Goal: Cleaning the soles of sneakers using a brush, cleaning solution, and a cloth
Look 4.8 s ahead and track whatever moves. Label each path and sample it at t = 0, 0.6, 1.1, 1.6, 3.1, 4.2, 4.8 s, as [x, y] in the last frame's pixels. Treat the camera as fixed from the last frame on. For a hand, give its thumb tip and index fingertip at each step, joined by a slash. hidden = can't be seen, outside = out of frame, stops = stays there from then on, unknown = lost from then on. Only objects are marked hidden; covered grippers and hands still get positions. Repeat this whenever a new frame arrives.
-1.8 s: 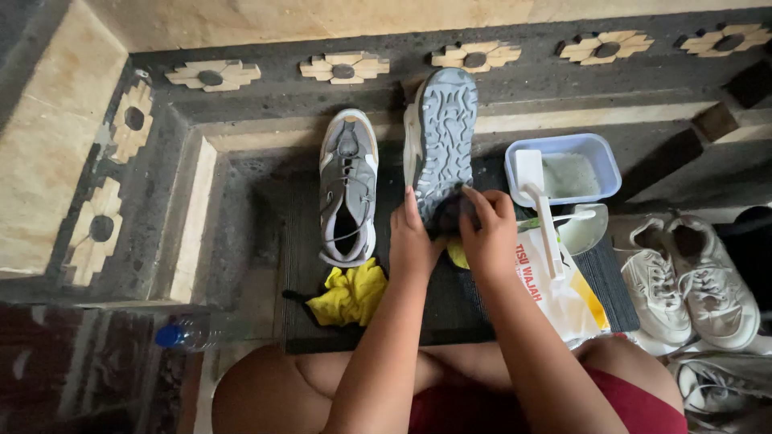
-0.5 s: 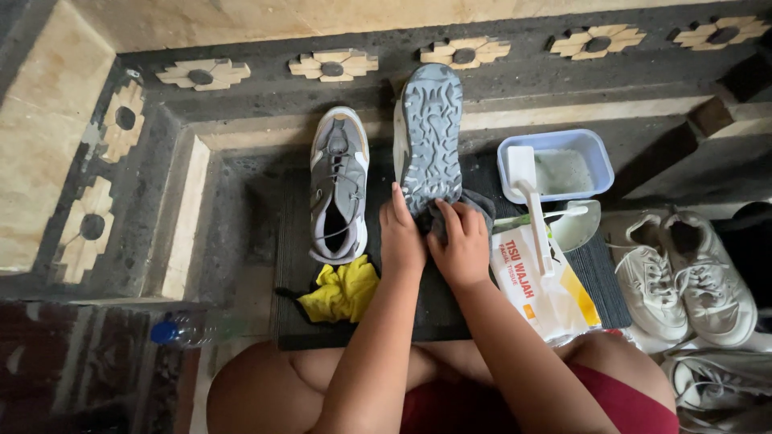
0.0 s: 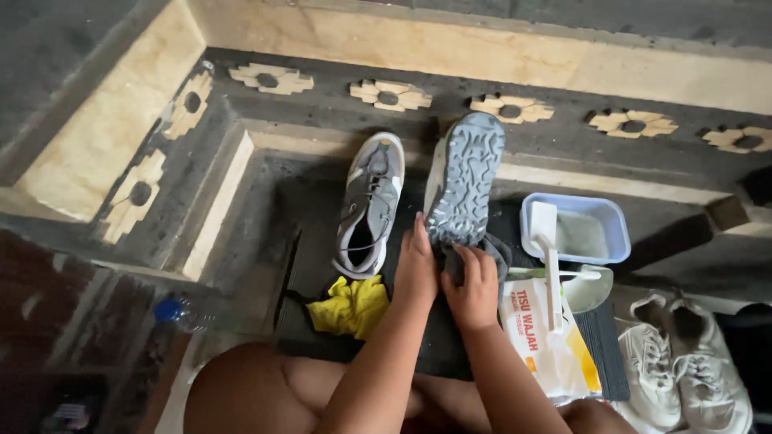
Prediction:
gray cloth with yellow underside: [480, 254] [459, 247] [470, 249] [446, 243] [463, 246] [453, 234] [460, 225]
left hand: [427, 256]/[416, 216] [442, 272]/[423, 220] [454, 260]/[432, 217] [447, 268]/[425, 219] [438, 250]/[422, 217] [441, 254]/[427, 218] [440, 250]/[421, 211]
right hand: [448, 271]/[458, 245] [445, 246]/[446, 235] [438, 254]/[441, 234] [447, 229]/[451, 212] [464, 249]/[477, 227] [456, 232]/[452, 216] [472, 208]/[483, 192]

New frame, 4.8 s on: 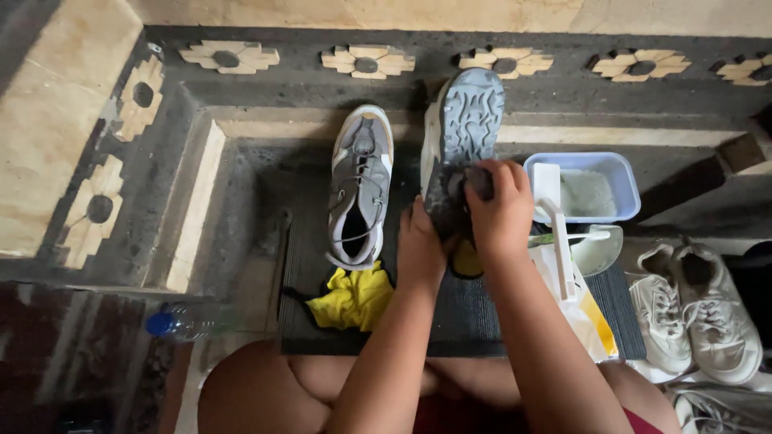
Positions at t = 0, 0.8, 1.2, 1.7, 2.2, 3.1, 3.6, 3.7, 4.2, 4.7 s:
gray and white sneaker: [462, 145] [465, 141] [464, 136] [465, 142] [468, 141] [452, 151] [425, 150] [425, 148] [455, 140] [459, 133]
gray cloth with yellow underside: [458, 203] [453, 221] [454, 211] [456, 216] [458, 223] [484, 240] [475, 238] [479, 257] stops
left hand: [439, 229]/[415, 189] [441, 231]/[418, 194] [442, 229]/[427, 188] [451, 227]/[422, 193] [446, 228]/[427, 191] [427, 220]/[412, 197] [460, 227]/[396, 193] [460, 229]/[397, 194] [426, 220]/[416, 192] [431, 229]/[414, 202]
right hand: [470, 182]/[481, 164] [449, 216]/[453, 203] [443, 200]/[454, 194] [447, 207]/[457, 203] [441, 219]/[452, 216] [445, 257]/[440, 248] [470, 223]/[476, 213] [461, 213]/[488, 186] [445, 218]/[470, 196] [417, 228]/[456, 193]

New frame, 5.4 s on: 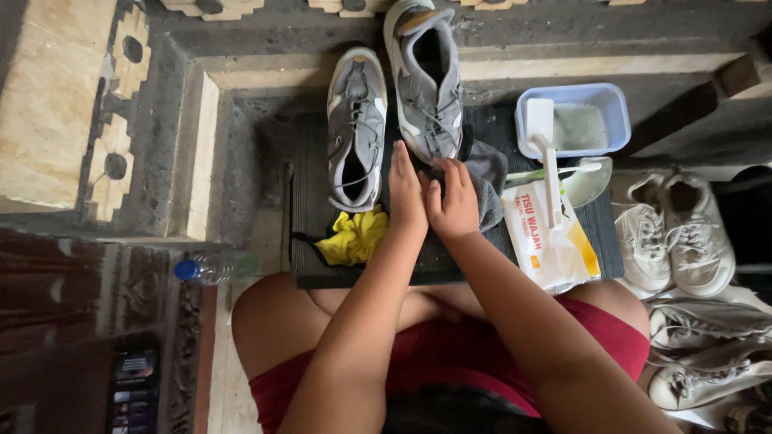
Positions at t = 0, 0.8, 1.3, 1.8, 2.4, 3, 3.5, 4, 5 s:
left hand: [415, 175]/[399, 141] [371, 180]/[364, 149] [336, 198]/[307, 177] [340, 202]/[319, 176] [354, 211]/[324, 176] [353, 209]/[326, 174] [350, 212]/[326, 179] [340, 208]/[334, 195] [349, 217]/[329, 193]
right hand: [434, 181]/[436, 160] [407, 178]/[367, 187] [418, 179]/[404, 176] [372, 222]/[382, 185] [376, 220]/[383, 187] [369, 214]/[377, 213] [371, 212]/[376, 209] [369, 210]/[377, 206] [389, 188]/[390, 183]

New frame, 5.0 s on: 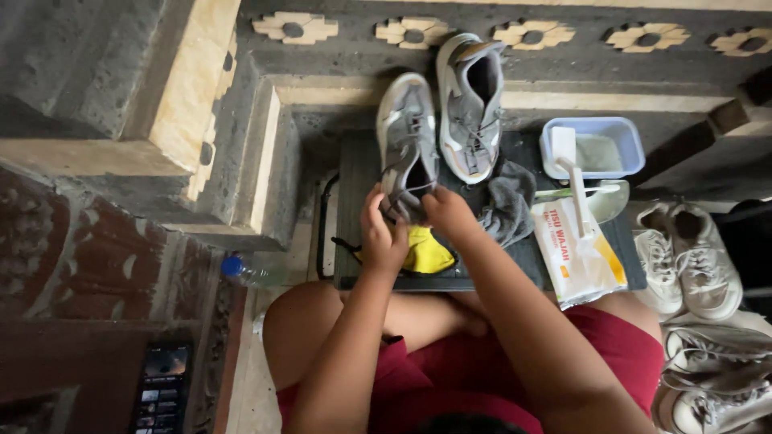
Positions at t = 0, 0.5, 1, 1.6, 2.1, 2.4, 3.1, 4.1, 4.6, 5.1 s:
gray and white sneaker: [470, 108] [470, 108] [470, 108] [471, 105] [433, 108] [387, 116] [392, 116] [398, 128] stops
gray and white sneaker: [408, 145] [425, 109] [580, 111] [594, 132] [524, 124] [478, 129] [491, 112] [494, 110] stops
left hand: [398, 219]/[383, 194] [434, 213]/[409, 183] [476, 197]/[474, 182] [500, 158]/[441, 137] [444, 172]/[399, 135] [415, 169]/[363, 146] [412, 175]/[370, 145] [471, 210]/[463, 183] [471, 210]/[479, 181] [512, 170]/[493, 144]
right hand: [428, 199]/[428, 196] [451, 193]/[458, 153] [559, 200]/[590, 171] [569, 213]/[596, 186] [518, 196]/[537, 173] [481, 201]/[499, 174] [491, 176]/[507, 154] [486, 204]/[501, 179] [473, 221]/[490, 194] [483, 223]/[493, 196]

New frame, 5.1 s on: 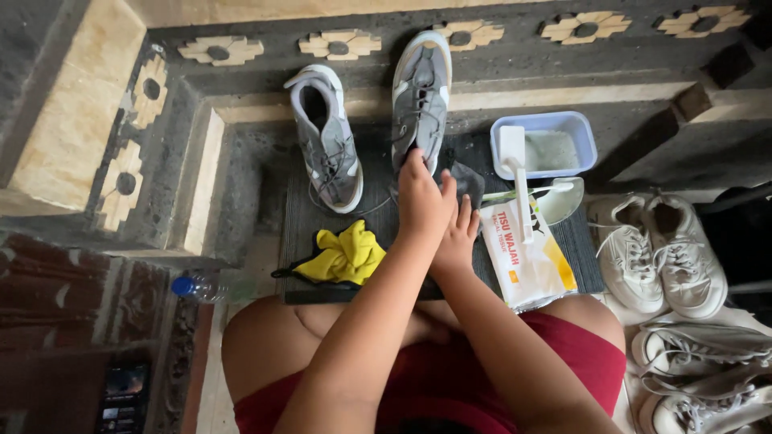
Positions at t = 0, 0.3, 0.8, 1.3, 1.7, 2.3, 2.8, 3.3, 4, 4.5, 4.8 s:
gray and white sneaker: [420, 108] [420, 110] [413, 132] [390, 145] [427, 161] [419, 156] [410, 162] [423, 158] [416, 156] [413, 157] [420, 156]
gray cloth with yellow underside: [464, 193] [464, 193] [464, 193] [449, 203] [458, 218] [428, 185] [420, 165] [447, 188] [423, 188] [431, 179] [433, 200]
left hand: [443, 174]/[420, 149] [455, 154]/[416, 151] [422, 176]/[407, 194] [408, 179]/[390, 193] [420, 188]/[394, 202] [375, 188]/[377, 176] [412, 211]/[381, 182] [435, 218]/[391, 172] [419, 210]/[402, 187] [427, 214]/[409, 188] [431, 213]/[410, 186]
right hand: [427, 228]/[438, 200] [426, 229]/[438, 199] [416, 227]/[434, 199] [417, 224]/[433, 218] [484, 216]/[481, 217] [413, 202]/[427, 160] [417, 128]/[428, 92] [442, 158]/[461, 131] [420, 156]/[431, 121] [429, 138]/[447, 106] [429, 181]/[447, 149]

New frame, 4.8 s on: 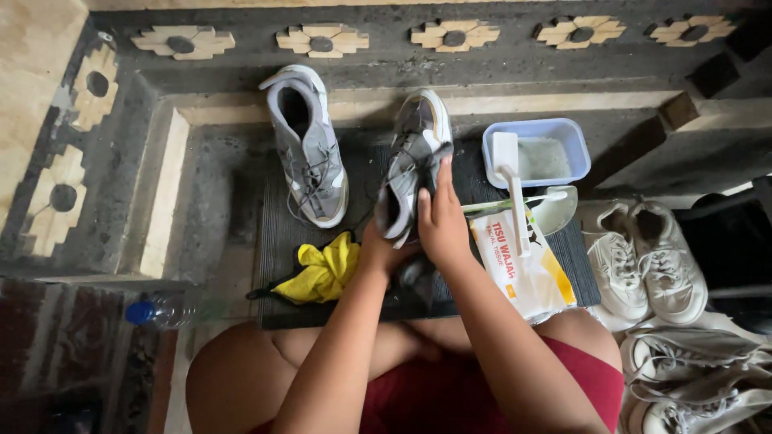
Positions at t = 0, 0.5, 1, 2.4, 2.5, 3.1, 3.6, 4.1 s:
gray cloth with yellow underside: [427, 215] [419, 248] [437, 158] [443, 241] [442, 241] [429, 260] [440, 248] [455, 239]
left hand: [425, 228]/[401, 198] [430, 229]/[403, 197] [435, 227]/[405, 196] [426, 234]/[396, 195] [428, 230]/[397, 196] [422, 230]/[396, 197] [430, 235]/[400, 203] [435, 240]/[402, 201]
right hand: [424, 194]/[442, 160] [416, 223]/[431, 193] [430, 113]/[441, 86] [444, 224]/[452, 197] [443, 228]/[450, 200] [435, 247]/[435, 219] [451, 217]/[458, 195] [481, 217]/[499, 201]

